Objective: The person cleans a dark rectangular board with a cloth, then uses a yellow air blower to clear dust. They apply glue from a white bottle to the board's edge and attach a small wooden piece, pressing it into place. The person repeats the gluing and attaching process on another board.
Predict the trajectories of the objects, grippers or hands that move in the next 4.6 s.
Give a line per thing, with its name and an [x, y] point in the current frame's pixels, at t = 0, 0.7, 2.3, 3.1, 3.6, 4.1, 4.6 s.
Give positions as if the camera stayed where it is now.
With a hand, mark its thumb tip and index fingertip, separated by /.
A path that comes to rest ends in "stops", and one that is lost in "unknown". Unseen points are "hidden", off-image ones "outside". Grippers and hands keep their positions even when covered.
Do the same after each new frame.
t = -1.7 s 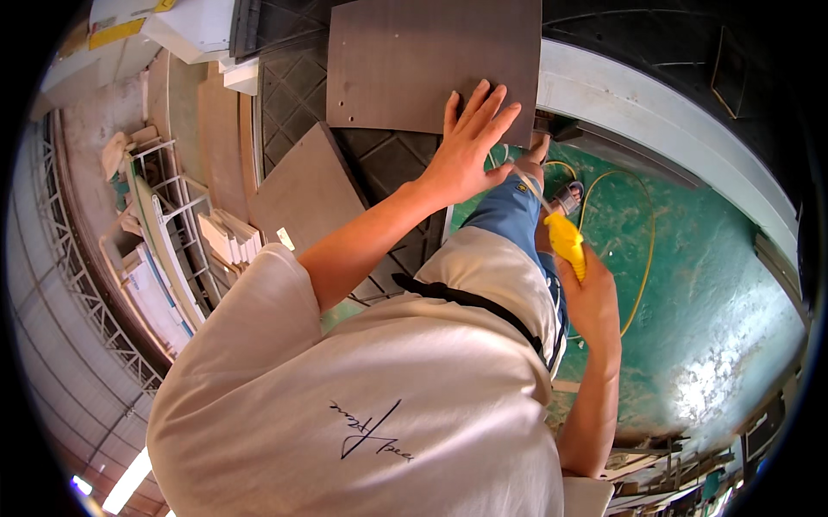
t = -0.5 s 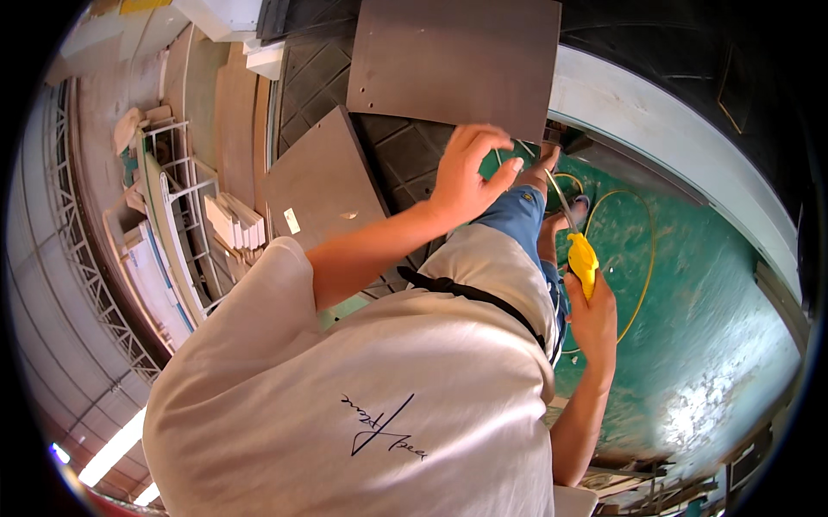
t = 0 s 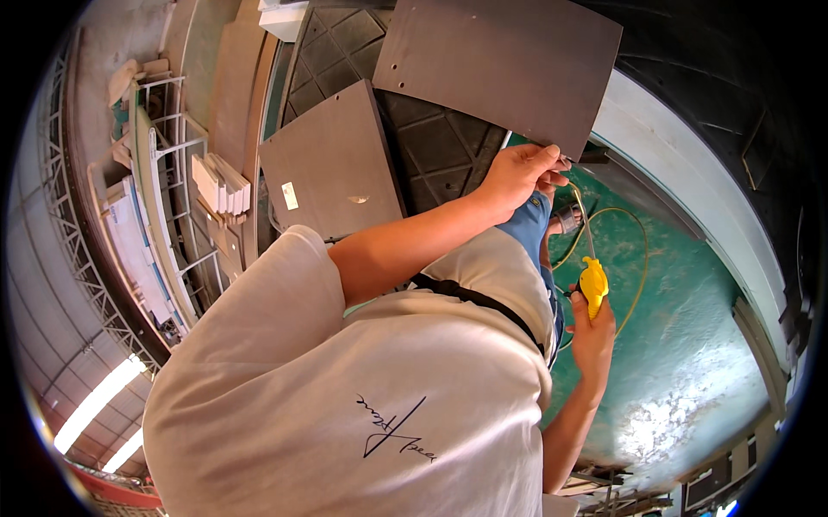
yellow air blower gun: [593, 284] [715, 131] [721, 57] stops
left hand: [554, 145]/[562, 163] [557, 156]/[569, 168] [547, 150]/[552, 166] [559, 158]/[552, 162] [513, 132]/[500, 140] [506, 92]/[503, 98] [491, 55]/[485, 57]
right hand: [579, 290]/[580, 284] [709, 156]/[711, 173] [584, 185]/[581, 176] unknown

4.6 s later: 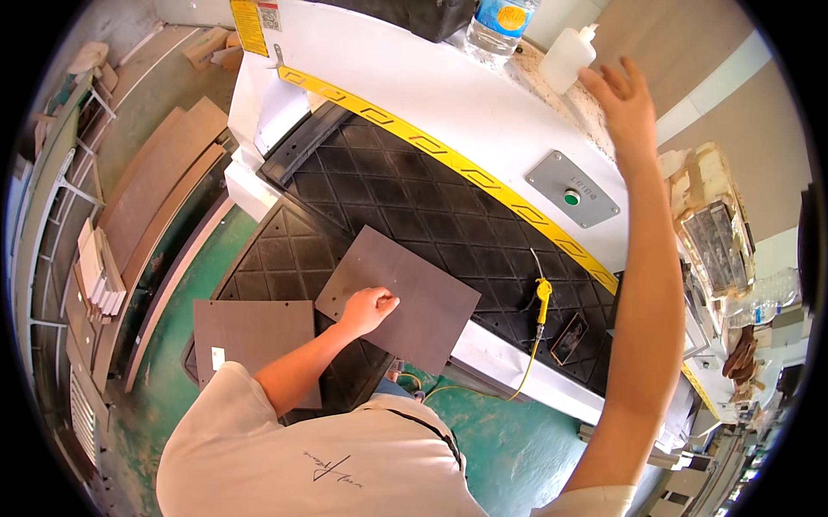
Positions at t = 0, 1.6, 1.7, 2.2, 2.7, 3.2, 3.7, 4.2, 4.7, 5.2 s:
dark brown rectangular board: [402, 297] [434, 311] [440, 314] [426, 318] [424, 316] [399, 296] [386, 290] [378, 288] stops
white glue bottle: [567, 59] [512, 404] [512, 405] [503, 399] [501, 387] [480, 375] [479, 358] [459, 350] [470, 338] [471, 337]
left hand: [396, 299]/[390, 298] [429, 316]/[440, 298] [439, 325]/[449, 304] [475, 370]/[472, 350] [449, 364]/[436, 364] [424, 339]/[424, 339] [423, 336]/[427, 327] stops
right hand: [585, 70]/[622, 59] [503, 407]/[514, 396] [502, 406]/[513, 394] [495, 404]/[506, 388] [494, 397]/[505, 377] [476, 384]/[484, 361] [485, 367]/[490, 347] [468, 356]/[472, 334] [469, 341]/[484, 326] [470, 339]/[484, 327]

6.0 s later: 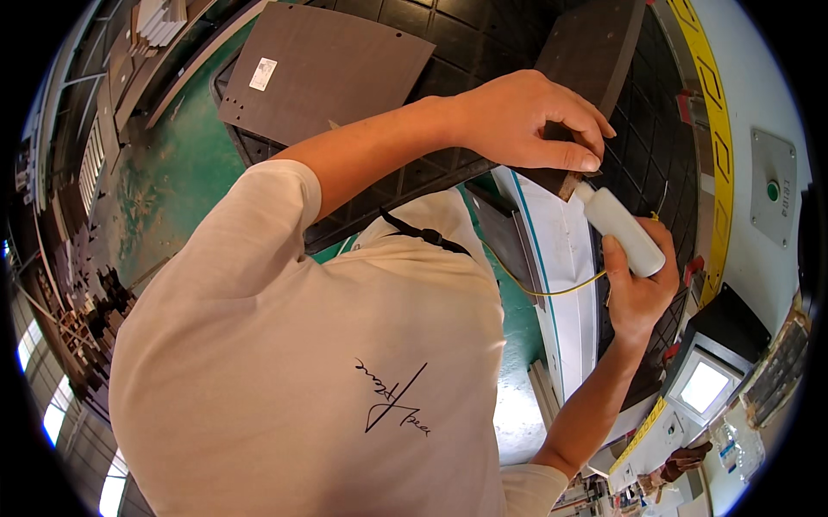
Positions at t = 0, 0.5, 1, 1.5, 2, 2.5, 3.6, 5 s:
left hand: [588, 171]/[594, 160] [584, 165]/[590, 158] [580, 164]/[584, 155] [581, 163]/[583, 154] [582, 165]/[586, 156] [582, 164]/[584, 155] stops

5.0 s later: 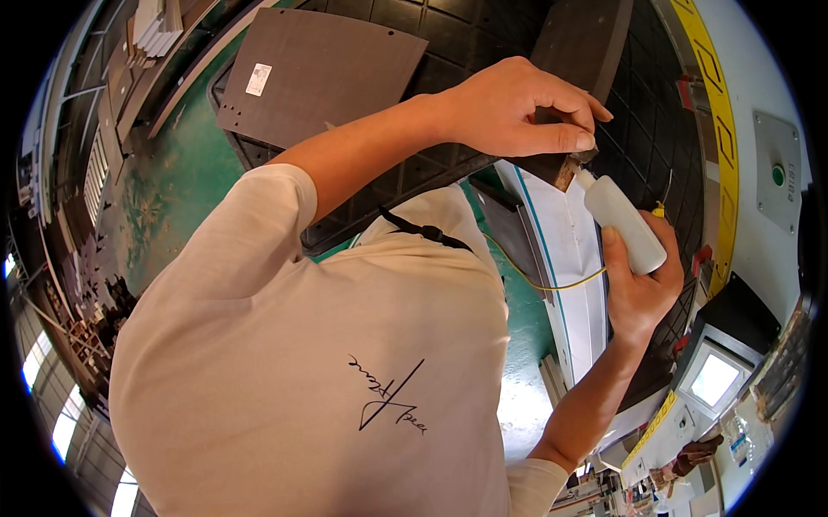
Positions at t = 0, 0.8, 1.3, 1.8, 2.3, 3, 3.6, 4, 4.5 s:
dark brown rectangular board: [580, 62] [576, 59] [581, 60] [580, 60] [585, 60] [587, 67] [534, 48] [550, 56] [529, 47]
white glue bottle: [622, 224] [611, 232] [621, 232] [619, 226] [654, 254] [751, 316] hidden hidden hidden
left hand: [583, 147]/[577, 143] [579, 143]/[574, 139] [580, 147]/[574, 143] [577, 146]/[574, 142] [571, 162]/[578, 149] [546, 139]/[556, 128] [557, 29]/outside [567, 38]/[567, 2] outside
right hand: [608, 229]/[631, 214] [602, 242]/[620, 218] [613, 242]/[628, 216] [607, 244]/[621, 216] [637, 276]/[663, 236] [744, 313]/[763, 302] unknown

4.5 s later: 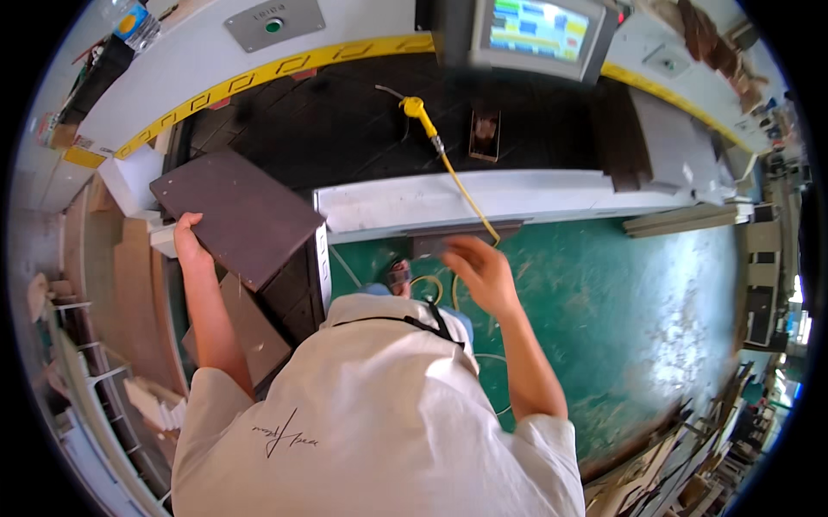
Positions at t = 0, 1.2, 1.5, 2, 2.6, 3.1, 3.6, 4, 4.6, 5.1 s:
dark brown rectangular board: [238, 215] [517, 364] [495, 409] [511, 447] [546, 452] [558, 448] [543, 449] [545, 454] [559, 451] [597, 465]
small tan scrap piece: hidden hidden hidden hidden hidden hidden hidden [542, 438] [595, 434] [631, 467]
left hand: [197, 213]/[199, 200] [509, 357]/[505, 361] [498, 402]/[495, 403] [513, 446]/[511, 444] [546, 452]/[543, 452] [560, 455]/[557, 454] [552, 460]/[548, 457] [554, 461]/[547, 460] [557, 461]/[554, 459] [580, 482]/[584, 479]
right hand: [453, 260]/[454, 248] [450, 455]/[445, 453] [401, 496]/[402, 492] [501, 500]/[501, 496] [517, 503]/[515, 501] [544, 459]/[540, 458] [542, 437]/[540, 439] [541, 438]/[541, 440] [595, 435]/[593, 430] [628, 468]/[628, 463]

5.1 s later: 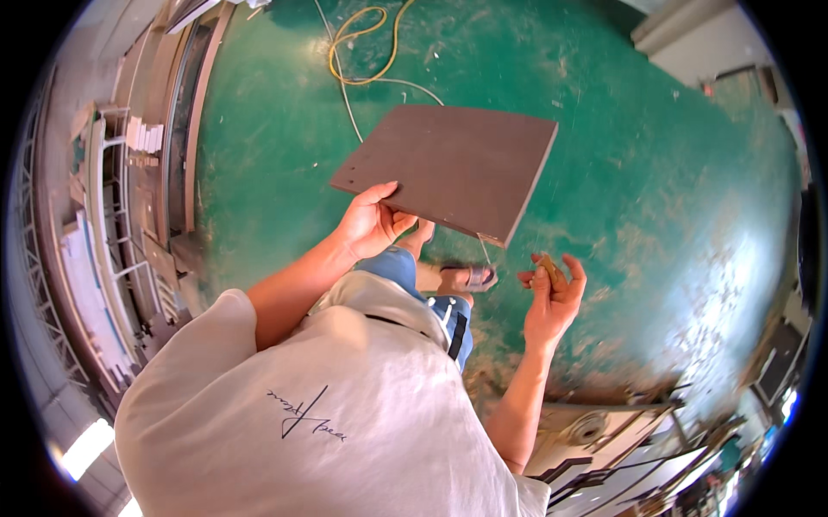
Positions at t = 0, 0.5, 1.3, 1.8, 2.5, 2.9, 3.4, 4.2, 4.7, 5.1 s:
dark brown rectangular board: [450, 168] [281, 24] outside outside outside outside outside stops
small tan scrap piece: [552, 273] [454, 71] outside hidden hidden hidden outside outside stops
left hand: [391, 179]/[408, 185] [245, 33]/[265, 35] outside outside outside outside stops
right hand: [542, 268]/[548, 254] [429, 75]/[430, 65] outside outside outside outside outside outside stops

